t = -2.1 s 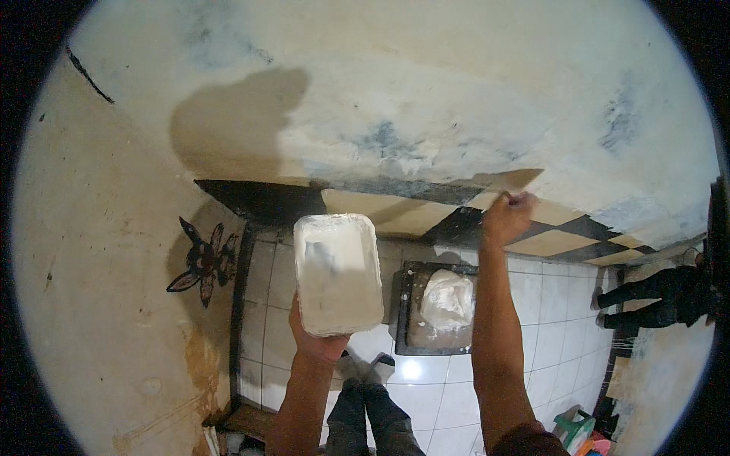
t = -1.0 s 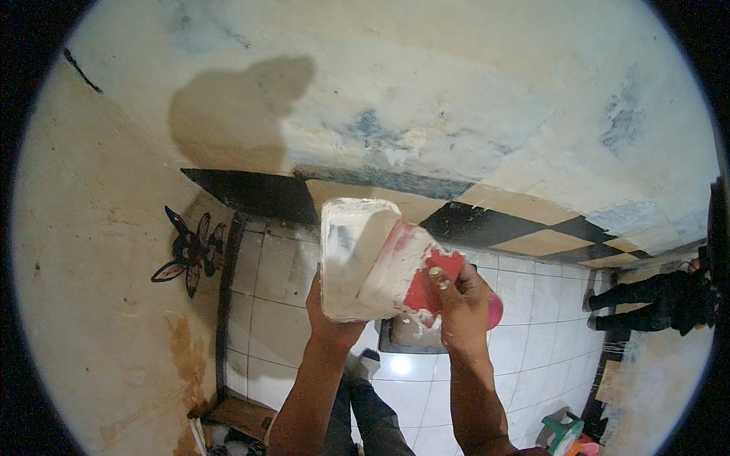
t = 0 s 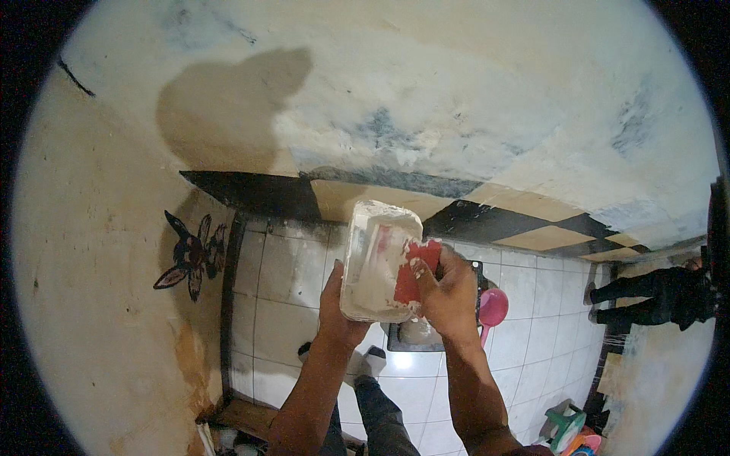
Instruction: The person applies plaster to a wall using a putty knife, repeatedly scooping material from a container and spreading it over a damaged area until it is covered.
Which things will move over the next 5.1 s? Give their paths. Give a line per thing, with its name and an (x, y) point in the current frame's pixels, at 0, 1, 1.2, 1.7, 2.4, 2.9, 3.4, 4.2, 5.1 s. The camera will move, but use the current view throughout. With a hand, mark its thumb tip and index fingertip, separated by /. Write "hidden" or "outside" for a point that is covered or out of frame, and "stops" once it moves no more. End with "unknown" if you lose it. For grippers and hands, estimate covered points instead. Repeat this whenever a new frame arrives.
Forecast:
white rectangular plaster container: (380, 261) (334, 248) (319, 246) (314, 258) (309, 257) (302, 258) (304, 258) (300, 258) (292, 260)
red putty knife: (401, 269) (397, 236) (442, 195) (457, 123) (448, 153) (380, 90) (417, 122) (348, 92) (436, 145)
left hand: (337, 264)/(369, 253) (291, 248)/(320, 236) (276, 243)/(308, 233) (271, 258)/(303, 249) (267, 258)/(295, 247) (259, 262)/(290, 253) (264, 261)/(294, 249) (258, 265)/(290, 250) (248, 274)/(277, 260)
right hand: (418, 263)/(418, 255) (415, 249)/(412, 236) (444, 219)/(437, 210) (432, 145)/(438, 137) (434, 184)/(437, 176) (347, 125)/(370, 94) (397, 149)/(396, 128) (333, 126)/(343, 101) (413, 177)/(419, 161)

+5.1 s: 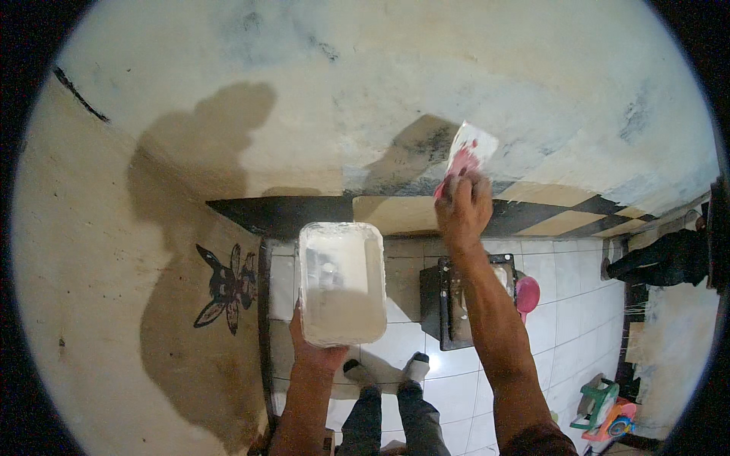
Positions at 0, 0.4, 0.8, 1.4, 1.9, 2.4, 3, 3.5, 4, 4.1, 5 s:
white rectangular plaster container: (342, 284) (345, 281) (346, 283) (328, 289) (330, 282) (331, 282) (324, 282) (322, 284) (321, 287) (319, 288) (325, 288)
red putty knife: (467, 157) (447, 223) (530, 150) (406, 168) (428, 205) (469, 158) (507, 184) (435, 218) (445, 195) (462, 217) (450, 184)
left hand: (300, 303)/(328, 286) (304, 295)/(328, 278) (303, 295)/(331, 280) (294, 301)/(320, 285) (299, 297)/(320, 278) (297, 302)/(318, 281) (293, 303)/(311, 279) (289, 304)/(307, 281) (289, 303)/(309, 281) (287, 306)/(306, 283) (291, 308)/(313, 290)
right hand: (448, 189)/(453, 175) (440, 245)/(441, 229) (513, 160)/(518, 161) (399, 204)/(400, 174) (413, 221)/(413, 209) (450, 167)/(456, 163) (494, 195)/(495, 195) (423, 235)/(425, 234) (431, 211)/(439, 204) (453, 218)/(457, 215) (451, 181)/(453, 175)

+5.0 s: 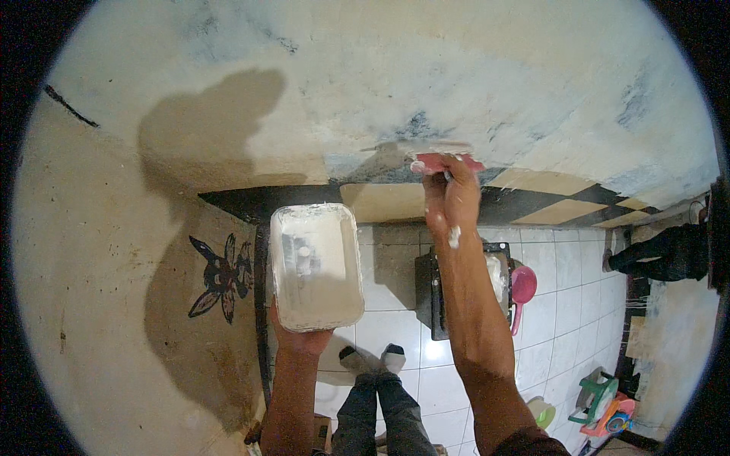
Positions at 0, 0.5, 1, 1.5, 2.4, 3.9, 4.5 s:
white rectangular plaster container: (316, 267) (320, 266) (323, 269) (320, 274) (330, 273) (321, 269) (266, 254)
red putty knife: (444, 158) (430, 191) (438, 130) (442, 134) (473, 125) (433, 175) (327, 195)
left hand: (281, 287)/(304, 269) (286, 281)/(309, 258) (289, 287)/(311, 262) (287, 293)/(311, 269) (296, 293)/(320, 268) (287, 289)/(309, 264) (232, 275)/(255, 252)
right hand: (445, 155)/(447, 150) (428, 195)/(429, 188) (442, 150)/(441, 142) (450, 127)/(449, 124) (479, 122)/(474, 119) (415, 190)/(419, 194) (328, 211)/(333, 202)

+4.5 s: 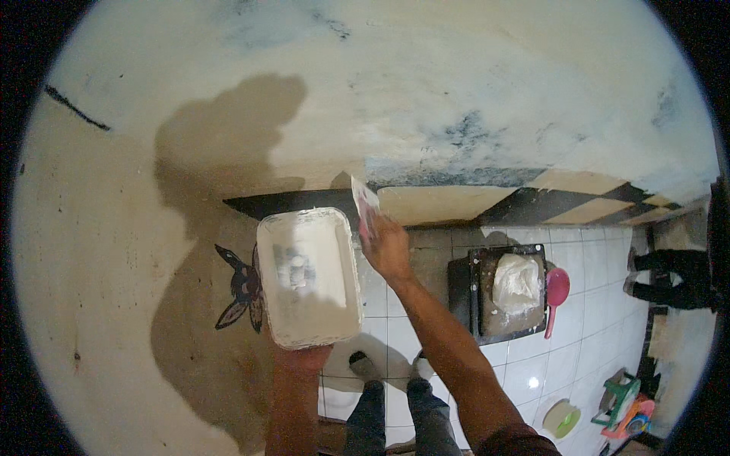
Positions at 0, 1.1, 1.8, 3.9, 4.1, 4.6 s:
white rectangular plaster container: (309, 278) (341, 254) (362, 261) (290, 276) (294, 275) (282, 277)
red putty knife: (366, 210) (462, 237) (400, 268) (387, 190) (397, 200) (384, 169)
left hand: (273, 302)/(296, 277) (303, 267)/(330, 246) (317, 267)/(347, 249) (256, 293)/(275, 267) (258, 291)/(279, 269) (244, 284)/(271, 260)
right hand: (368, 226)/(372, 217) (479, 258)/(493, 243) (416, 272)/(422, 248) (393, 197)/(389, 193) (405, 197)/(394, 200) (400, 170)/(400, 162)

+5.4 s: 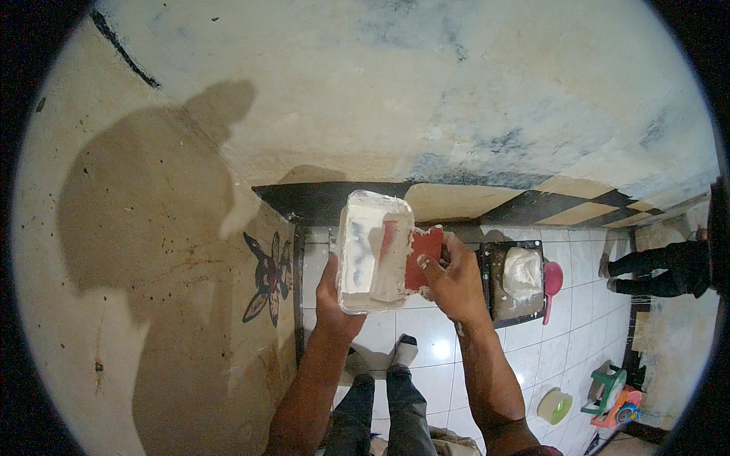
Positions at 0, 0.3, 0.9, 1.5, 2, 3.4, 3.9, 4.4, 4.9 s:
white rectangular plaster container: (375, 252) (388, 253) (392, 252) (352, 259) hidden (341, 267) (340, 268) (342, 266) (336, 269)
red putty knife: (408, 260) (402, 257) (413, 241) (412, 204) (410, 195) (418, 174) (507, 136) (423, 162) (395, 202)
left hand: (332, 258)/(360, 242) (345, 256)/(373, 246) (354, 256)/(380, 244) (311, 271)/(334, 252) unknown
right hand: (427, 259)/(429, 239) (420, 257)/(417, 240) (439, 245)/(437, 231) (423, 217)/(422, 211) (411, 203)/(411, 199) (431, 169)/(429, 171) (496, 146)/(500, 139) (408, 180)/(411, 163) (398, 203)/(401, 196)

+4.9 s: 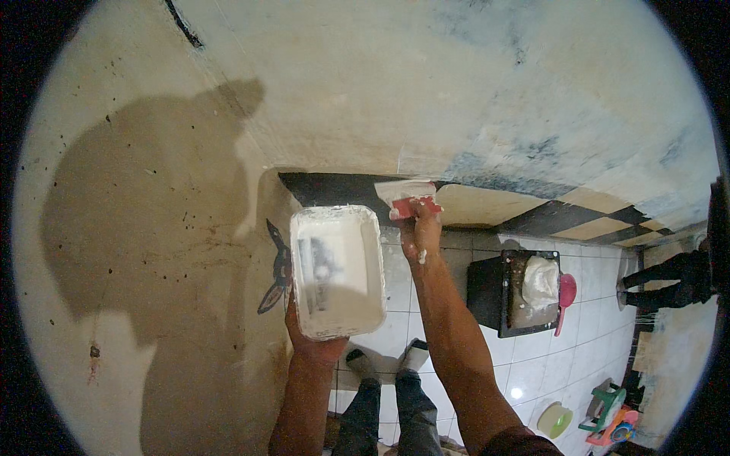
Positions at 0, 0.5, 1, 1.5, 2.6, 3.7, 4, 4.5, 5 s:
white rectangular plaster container: (338, 271) (336, 275) (337, 273) (337, 270) (338, 274) (352, 277) (350, 283) (347, 283) (348, 277)
red putty knife: (408, 199) (451, 116) (454, 103) (439, 202) (532, 118) (466, 178) (484, 190) (429, 140) (417, 200)
right hand: (412, 201)/(416, 194) (468, 121)/(469, 119) (459, 91)/(455, 94) (442, 205)/(439, 201) (556, 119)/(546, 115) (481, 175)/(476, 175) (505, 194)/(494, 192) (450, 142)/(436, 139) (422, 206)/(418, 202)

